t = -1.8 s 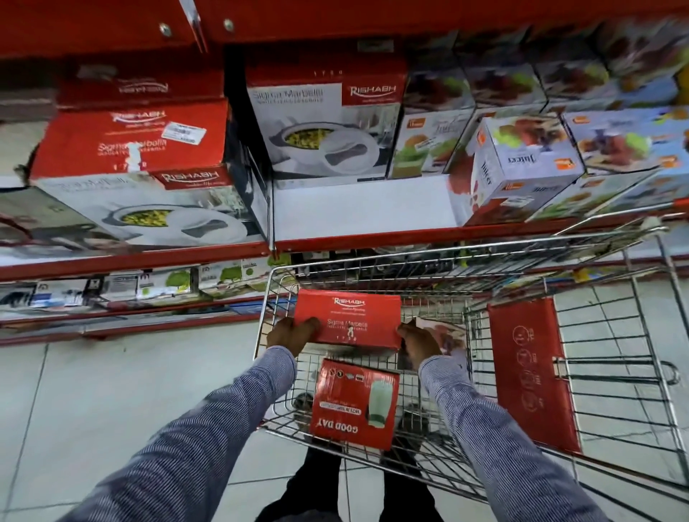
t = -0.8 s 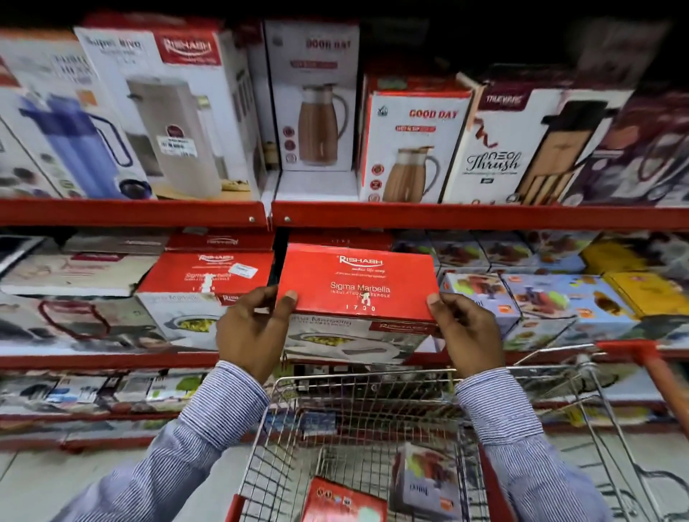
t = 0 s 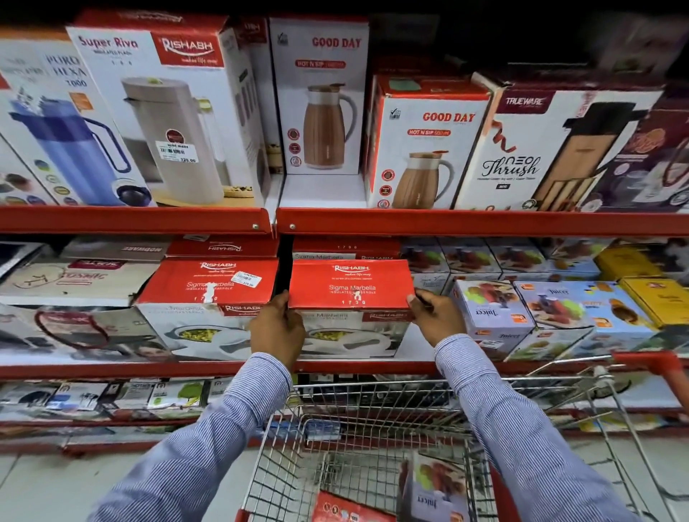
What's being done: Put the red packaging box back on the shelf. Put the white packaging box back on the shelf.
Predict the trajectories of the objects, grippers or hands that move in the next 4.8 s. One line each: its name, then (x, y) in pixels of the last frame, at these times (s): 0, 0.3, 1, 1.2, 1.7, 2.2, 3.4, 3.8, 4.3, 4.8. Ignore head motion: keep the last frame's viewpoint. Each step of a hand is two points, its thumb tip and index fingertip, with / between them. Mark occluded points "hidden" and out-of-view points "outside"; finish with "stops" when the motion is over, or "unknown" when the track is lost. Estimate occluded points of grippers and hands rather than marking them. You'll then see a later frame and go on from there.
red Rishabh casserole box: (350, 306) (355, 306) (326, 292) stops
white Good Day flask box with red top: (350, 510) (350, 510) (350, 510) outside (375, 498) (414, 401) (301, 70) (305, 69) (307, 97) (310, 116)
left hand: (290, 312)/(285, 290) (315, 315)/(290, 286) (341, 506)/(306, 458) outside (347, 483)/(329, 481) (336, 376)/(326, 326) (262, 124)/(214, 28) (258, 114)/(217, 27) (260, 127)/(233, 58) (260, 81)/(259, 19)
right hand: (407, 297)/(407, 294) (405, 297)/(404, 287) (392, 489)/(414, 502) outside (399, 480)/(396, 484) (466, 363)/(453, 314) (375, 113)/(396, 20) (377, 111)/(396, 23) (367, 132)/(383, 62) (367, 104)/(363, 30)

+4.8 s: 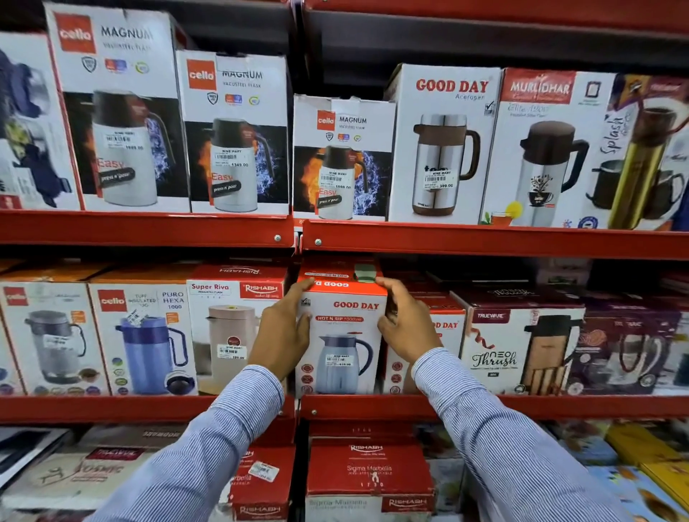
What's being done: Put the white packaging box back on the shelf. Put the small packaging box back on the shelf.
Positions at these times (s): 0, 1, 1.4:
left hand: (308, 311)/(311, 278) outside outside
right hand: (380, 322)/(375, 280) outside/(494, 497) outside

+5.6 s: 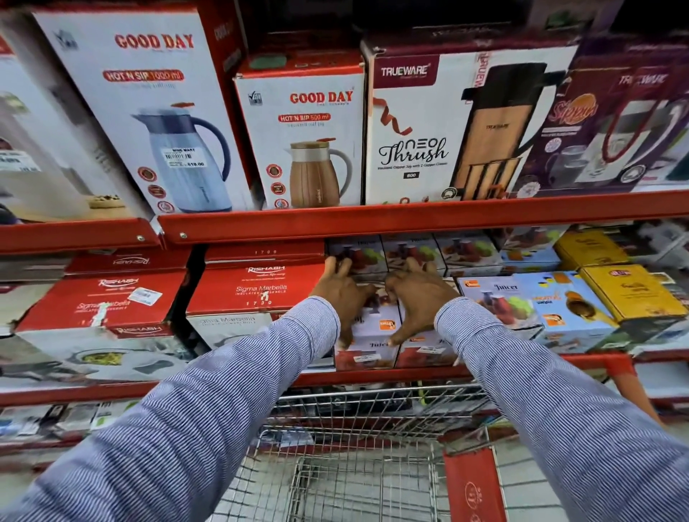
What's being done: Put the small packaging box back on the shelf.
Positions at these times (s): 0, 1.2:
red Rishabh casserole box: (254, 307) (272, 317)
small lilac juicer box: (368, 328) (353, 315)
left hand: (345, 351)/(366, 291) (228, 360)/(197, 327)
right hand: (393, 348)/(394, 298) (321, 347)/(333, 313)

